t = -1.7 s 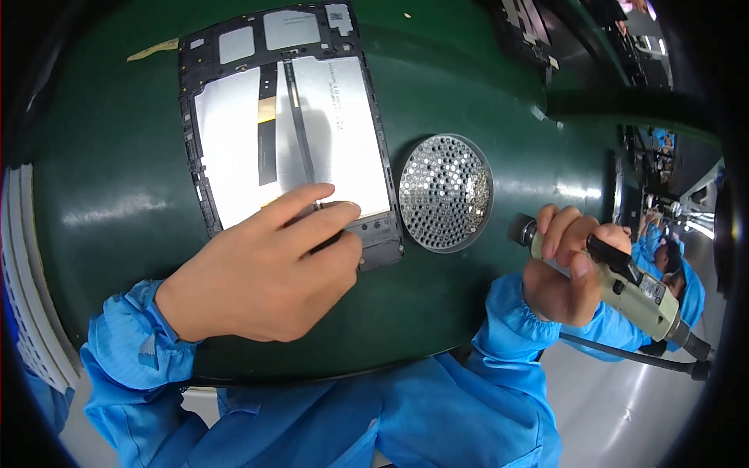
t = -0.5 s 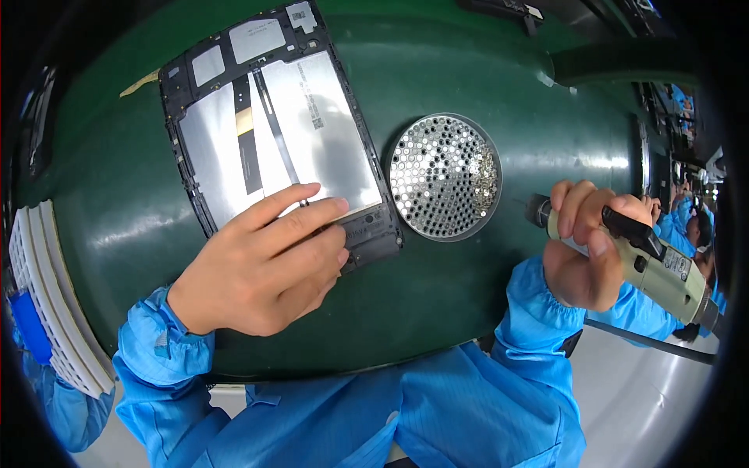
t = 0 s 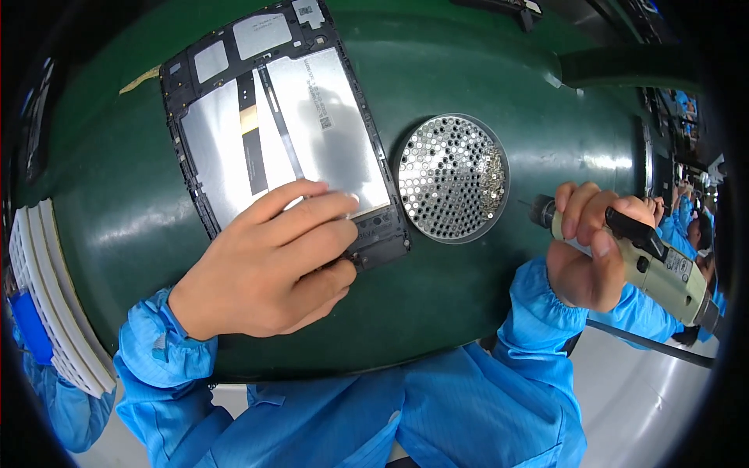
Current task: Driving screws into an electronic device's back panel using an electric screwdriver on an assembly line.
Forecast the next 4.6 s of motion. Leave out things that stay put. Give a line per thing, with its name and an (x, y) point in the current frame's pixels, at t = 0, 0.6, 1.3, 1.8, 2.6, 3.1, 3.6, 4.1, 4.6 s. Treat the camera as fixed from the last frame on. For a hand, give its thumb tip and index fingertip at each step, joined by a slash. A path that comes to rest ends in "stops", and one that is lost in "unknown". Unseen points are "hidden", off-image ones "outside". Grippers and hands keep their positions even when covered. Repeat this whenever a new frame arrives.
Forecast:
pale green electric screwdriver: (638, 260) (649, 254) (624, 224) (617, 225) (623, 215) (632, 210) (633, 216) (637, 225) (661, 214)
black and silver tablet panel: (281, 145) (284, 138) outside stops
black and silver tablet panel: (501, 6) (501, 6) outside outside hidden (236, 200) (249, 184) (250, 179) (258, 158)
left hand: (331, 280)/(332, 271) (293, 277)/(298, 252) (431, 3)/outside outside (276, 46)/outside (247, 284)/(244, 261) (318, 315)/(327, 301) (334, 290)/(331, 280) (323, 300)/(337, 279)
right hand: (601, 248)/(626, 197) (607, 228)/(630, 189) (577, 196)/(600, 178) (569, 193)/(592, 179) (584, 187)/(603, 171) (590, 179)/(603, 157) (586, 186)/(604, 164) (591, 192)/(608, 168) (606, 176)/(628, 133)

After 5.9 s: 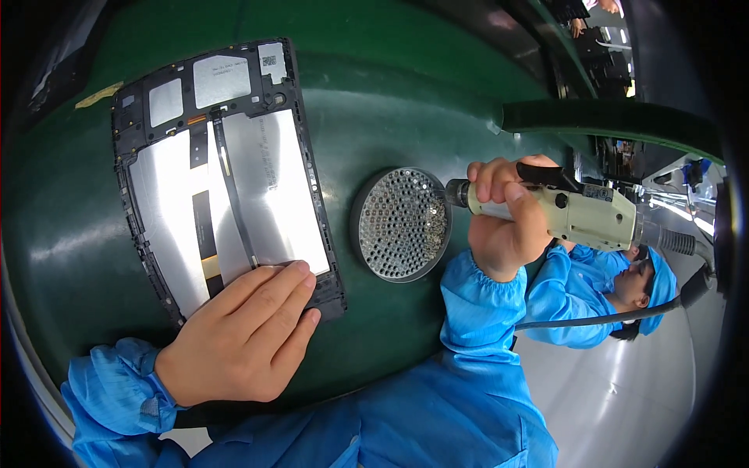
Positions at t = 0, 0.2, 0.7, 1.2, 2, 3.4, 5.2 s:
pale green electric screwdriver: (568, 211) (584, 253) (478, 414) (465, 415) (582, 282) (586, 282) (568, 351)
black and silver tablet panel: (225, 193) (224, 196) (219, 210) (212, 214) (216, 204) (209, 207) (214, 219)
left hand: (296, 327)/(307, 311) (298, 322)/(312, 305) (312, 321)/(314, 300) (308, 325)/(307, 302) (298, 329)/(311, 308) (276, 332)/(286, 316) (280, 327)/(277, 321)
right hand: (515, 191)/(532, 156) (559, 242)/(586, 196) (419, 409)/(463, 379) (391, 391)/(445, 370) (536, 270)/(565, 215) (549, 266)/(587, 211) (523, 335)/(567, 296)

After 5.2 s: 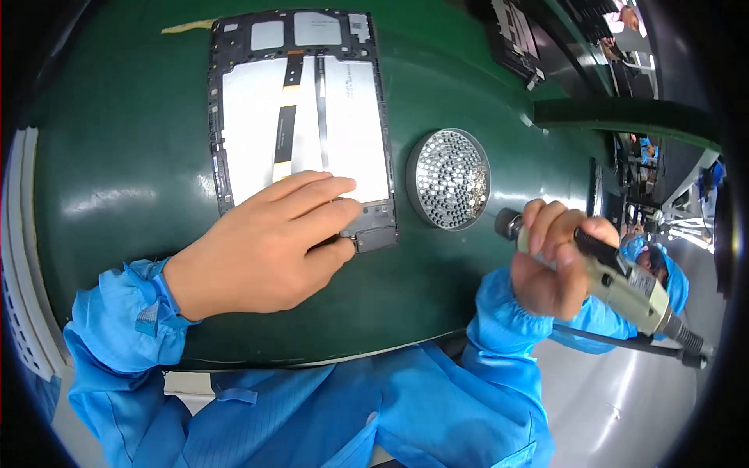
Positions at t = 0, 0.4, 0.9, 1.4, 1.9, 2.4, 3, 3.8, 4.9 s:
pale green electric screwdriver: (606, 275) (606, 225) (588, 208) (573, 202) (572, 200) (564, 201) (589, 206) (595, 211) (595, 215)
black and silver tablet panel: (302, 131) (315, 129) outside outside stops
black and silver tablet panel: (515, 37) (515, 37) (515, 37) (505, 21) outside (548, 37) (358, 170) (363, 140) (349, 124)
left hand: (332, 258)/(333, 249) (295, 278)/(322, 248) (263, 5)/outside (468, 53)/(476, 21) (461, 15)/(484, 8) (366, 74)/(411, 38) (289, 278)/(314, 224) (304, 273)/(334, 240) (357, 258)/(375, 238)
right hand: (566, 261)/(599, 224) (583, 204)/(594, 183) (555, 190)/(573, 170) (548, 190)/(566, 179) (552, 188)/(566, 182) (536, 187)/(557, 177) (561, 186)/(567, 180) (569, 189)/(573, 172) (568, 198)/(573, 174)

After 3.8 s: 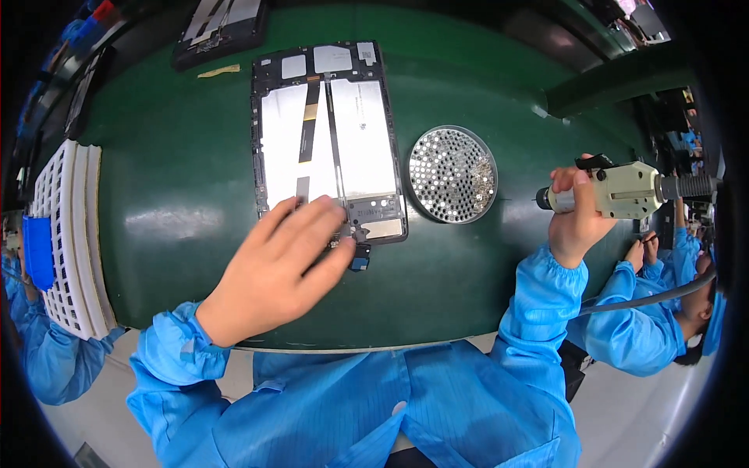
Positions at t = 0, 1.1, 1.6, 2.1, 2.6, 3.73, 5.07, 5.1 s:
pale green electric screwdriver: (614, 193) (611, 195) (610, 195) (609, 198) (610, 198) (573, 168) (546, 227) (534, 234)
left hand: (312, 264)/(330, 234) (358, 252)/(369, 233) (359, 246)/(367, 225) (363, 246)/(372, 232) (366, 252)/(370, 233) (362, 261)/(385, 234) (370, 253)/(383, 228) (370, 251)/(383, 229)
right hand: (580, 172)/(585, 154) (577, 181)/(581, 155) (575, 181)/(581, 153) (574, 181)/(578, 156) (577, 183)/(581, 156) (528, 174)/(548, 136) (506, 252)/(543, 198) (487, 261)/(528, 211)

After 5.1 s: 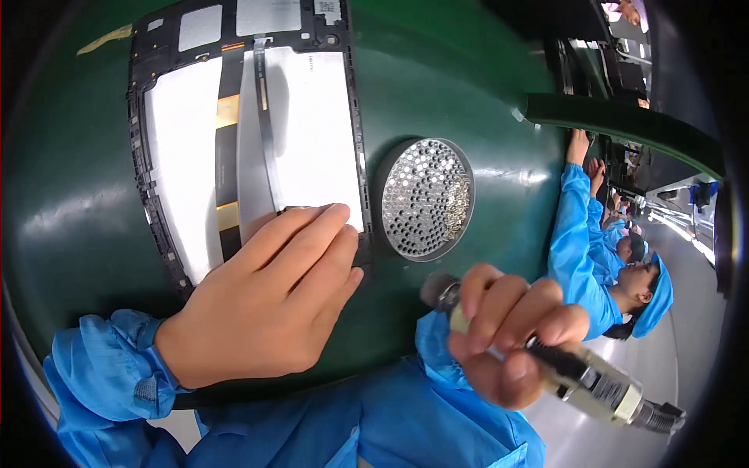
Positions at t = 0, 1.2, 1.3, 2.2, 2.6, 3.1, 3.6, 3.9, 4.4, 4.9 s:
pale green electric screwdriver: (559, 360) (581, 302) (585, 250) (579, 234) (579, 236) (495, 417) (473, 429) (479, 435) (594, 310) (594, 273)
black and silver tablet panel: (248, 146) (239, 148) (247, 145) (243, 145) (241, 145) (242, 149) (233, 152) (235, 155) (244, 167) (260, 170)
right hand: (505, 371)/(558, 331) (548, 299)/(591, 244) (554, 239)/(583, 184) (531, 205)/(557, 170) (533, 209)/(561, 171) (402, 406)/(459, 382) (380, 403)/(430, 387) (373, 392)/(419, 380) (564, 294)/(598, 256) (564, 251)/(583, 216)

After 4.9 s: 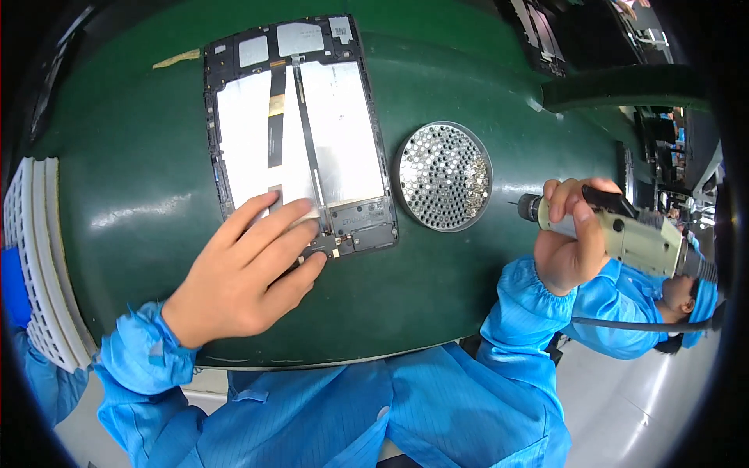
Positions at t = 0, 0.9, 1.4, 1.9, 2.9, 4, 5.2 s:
pale green electric screwdriver: (618, 234) (592, 177) (585, 177) (592, 177) (605, 180) (612, 242) (569, 251)
black and silver tablet panel: (298, 140) outside outside outside outside outside hidden
black and silver tablet panel: (538, 33) (538, 33) (524, 13) (473, 18) (292, 173) (287, 143) (304, 151)
left hand: (295, 276)/(310, 260) (487, 44)/(487, 21) (500, 39)/(512, 28) (353, 60)/(388, 28) (341, 274)/(350, 258) (351, 262)/(365, 236) (350, 274)/(379, 256)
right hand: (582, 213)/(595, 176) (560, 169)/(578, 141) (556, 165)/(573, 150) (559, 166)/(574, 146) (576, 161)/(581, 136) (571, 233)/(590, 180) (517, 255)/(533, 198)

